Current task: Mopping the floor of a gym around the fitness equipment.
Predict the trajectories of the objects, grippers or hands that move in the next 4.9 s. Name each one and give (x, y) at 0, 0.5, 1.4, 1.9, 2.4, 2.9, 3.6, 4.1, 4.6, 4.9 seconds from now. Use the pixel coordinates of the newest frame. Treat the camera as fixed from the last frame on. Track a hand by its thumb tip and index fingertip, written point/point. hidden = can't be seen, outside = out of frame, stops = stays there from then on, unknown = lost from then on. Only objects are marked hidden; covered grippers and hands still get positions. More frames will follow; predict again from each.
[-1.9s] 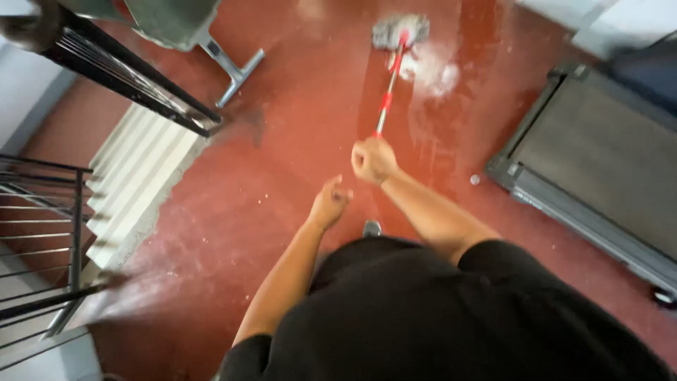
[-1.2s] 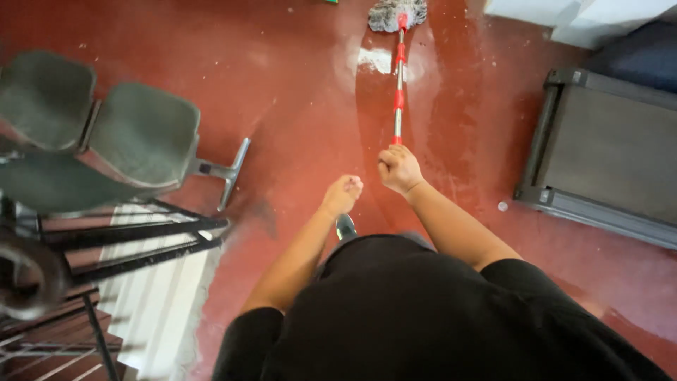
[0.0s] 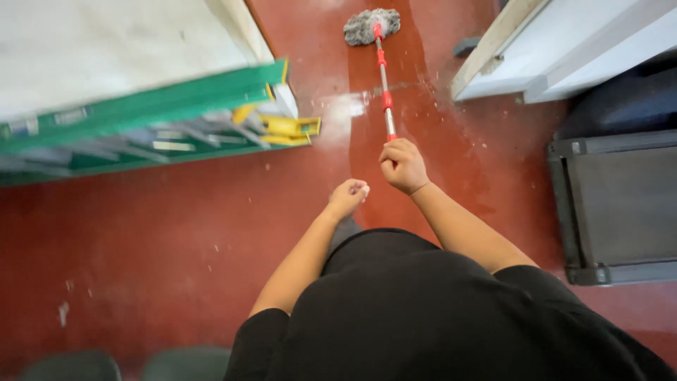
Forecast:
string mop with red and silver handle: (385, 85) outside outside outside outside outside outside outside outside outside
left hand: (366, 191)/(365, 187) (361, 120)/(359, 112) outside outside outside outside outside outside outside outside
right hand: (388, 158)/(381, 164) (376, 69)/(363, 71) outside outside outside outside outside outside outside outside

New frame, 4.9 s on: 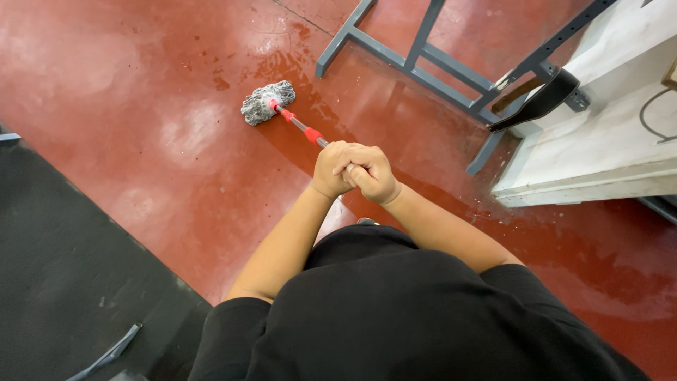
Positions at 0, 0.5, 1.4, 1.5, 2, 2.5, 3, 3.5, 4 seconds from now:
string mop with red and silver handle: (301, 126) (293, 138) (308, 123) (309, 125) (301, 129) (282, 166) (226, 178) (170, 125) (96, 37)
left hand: (370, 168)/(362, 158) (357, 184)/(348, 180) (375, 179)/(367, 168) (373, 185)/(365, 177) (366, 176)/(357, 162) (344, 190)/(333, 183) (293, 219)/(265, 195) (237, 181)/(233, 167) (164, 80)/(140, 66)
right hand: (347, 167)/(338, 180) (332, 185)/(322, 196) (370, 174)/(359, 179) (367, 182)/(356, 187) (356, 187)/(350, 197) (337, 220)/(335, 235) (261, 256)/(260, 265) (191, 192)/(196, 201) (92, 100)/(95, 110)

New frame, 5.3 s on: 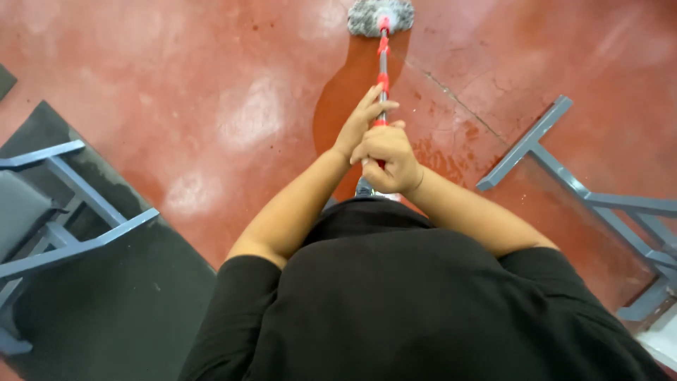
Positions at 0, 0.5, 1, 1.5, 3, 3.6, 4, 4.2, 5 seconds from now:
string mop with red and silver handle: (383, 70) outside outside outside outside outside outside outside outside
left hand: (398, 124)/(397, 104) (382, 48)/(373, 45) outside outside outside outside outside outside outside
right hand: (362, 159)/(352, 164) (321, 31)/(312, 39) outside outside outside outside outside outside outside

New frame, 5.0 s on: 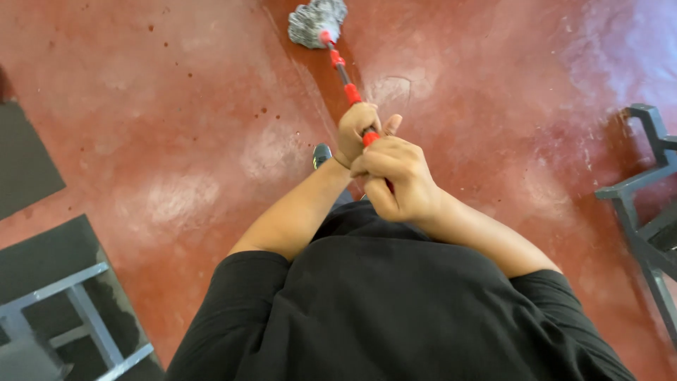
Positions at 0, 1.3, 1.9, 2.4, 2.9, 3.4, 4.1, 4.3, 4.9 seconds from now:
string mop with red and silver handle: (347, 81) (371, 72) outside outside outside outside outside outside outside
left hand: (396, 125)/(381, 137) (422, 133)/(414, 126) (383, 56)/(376, 23) outside outside outside outside outside outside
right hand: (377, 169)/(356, 184) (402, 148)/(375, 153) (361, 30)/(354, 39) outside outside outside outside outside outside

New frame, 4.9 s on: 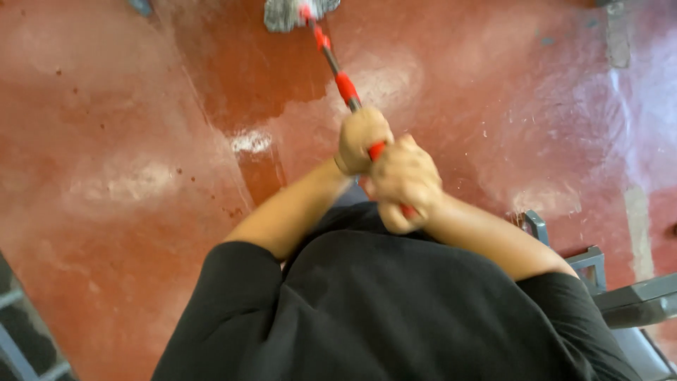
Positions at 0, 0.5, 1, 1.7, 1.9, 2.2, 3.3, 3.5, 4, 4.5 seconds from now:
string mop with red and silver handle: (340, 76) (365, 52) (471, 130) outside outside outside (472, 35) (520, 89) outside outside
left hand: (396, 140)/(389, 145) (393, 102)/(388, 103) (504, 178)/(487, 173) outside (347, 4)/outside (356, 34)/outside (503, 83)/(515, 73) (547, 133)/(546, 138) (477, 24)/(473, 24) (388, 10)/outside
right hand: (380, 187)/(363, 192) (397, 145)/(392, 151) (518, 239)/(496, 242) outside outside outside (509, 112)/(502, 123) (557, 174)/(545, 184) (486, 11)/(478, 3) outside

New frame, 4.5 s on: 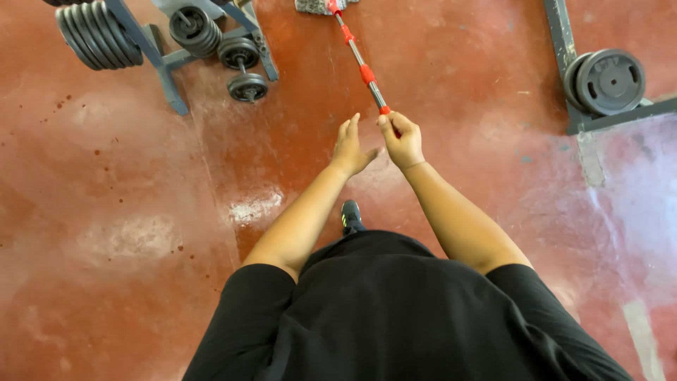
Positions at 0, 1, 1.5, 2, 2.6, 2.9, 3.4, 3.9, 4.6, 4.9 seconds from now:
string mop with red and silver handle: (361, 61) (366, 82) (433, 200) (476, 258) (401, 72) (396, 58) (403, 63) (451, 152) (490, 174) (490, 135)
left hand: (379, 153)/(357, 115) (385, 172)/(359, 136) (453, 226)/(464, 219) (471, 331)/(493, 288) (393, 171)/(382, 135) (385, 166)/(376, 131) (395, 170)/(384, 139) (440, 221)/(430, 182) (511, 228)/(498, 228) (530, 219)/(491, 207)
right hand: (382, 119)/(377, 125) (381, 144)/(379, 154) (460, 263)/(455, 276) (509, 351)/(488, 352) (401, 127)/(402, 138) (395, 125)/(401, 149) (410, 119)/(407, 128) (452, 216)/(450, 226) (509, 240)/(504, 261) (511, 218)/(505, 241)

